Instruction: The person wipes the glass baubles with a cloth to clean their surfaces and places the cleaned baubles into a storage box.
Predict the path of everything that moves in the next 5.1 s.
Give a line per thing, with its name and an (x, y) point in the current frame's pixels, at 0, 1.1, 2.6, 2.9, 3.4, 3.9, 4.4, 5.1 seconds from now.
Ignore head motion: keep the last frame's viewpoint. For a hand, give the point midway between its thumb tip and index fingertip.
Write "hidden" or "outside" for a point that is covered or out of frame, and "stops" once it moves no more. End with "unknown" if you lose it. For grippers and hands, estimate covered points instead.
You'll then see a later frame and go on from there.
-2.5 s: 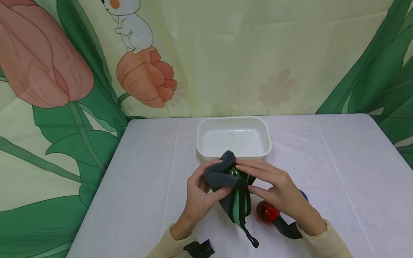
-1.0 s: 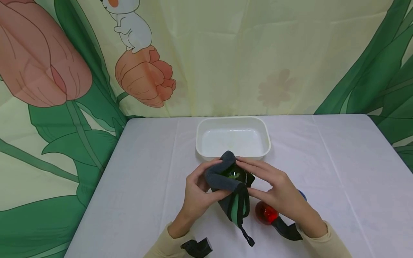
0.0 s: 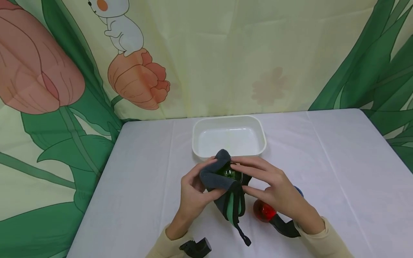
gray and green cleaning cloth: (223, 186) (221, 185) (210, 183) (206, 186) (197, 192) stops
green glass bauble: (230, 173) (226, 172) (223, 155) (221, 148) (213, 143) (212, 145) (211, 146) (205, 150)
left hand: (223, 175) (222, 174) (204, 172) (200, 176) (193, 184) stops
right hand: (238, 178) (236, 179) (230, 157) (225, 149) (217, 144) (214, 144) (213, 144) (218, 141)

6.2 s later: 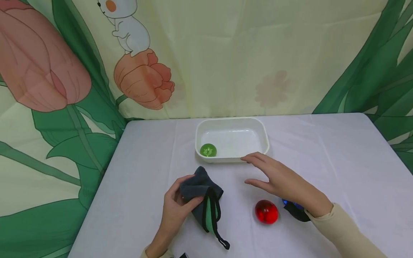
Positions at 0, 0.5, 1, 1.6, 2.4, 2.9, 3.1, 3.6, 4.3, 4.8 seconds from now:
gray and green cleaning cloth: (203, 196) (204, 196) (204, 196) (205, 196) (206, 196) (213, 191) (218, 189) (228, 188) (224, 175) (227, 176)
red glass bauble: (267, 212) (267, 212) (267, 212) (267, 211) (261, 196) (249, 184) (244, 181) (237, 173) (228, 162) (231, 165)
right hand: (247, 173) (257, 196) (258, 211) (260, 220) (254, 202) (242, 185) (237, 179) (229, 169) (235, 161) (237, 165)

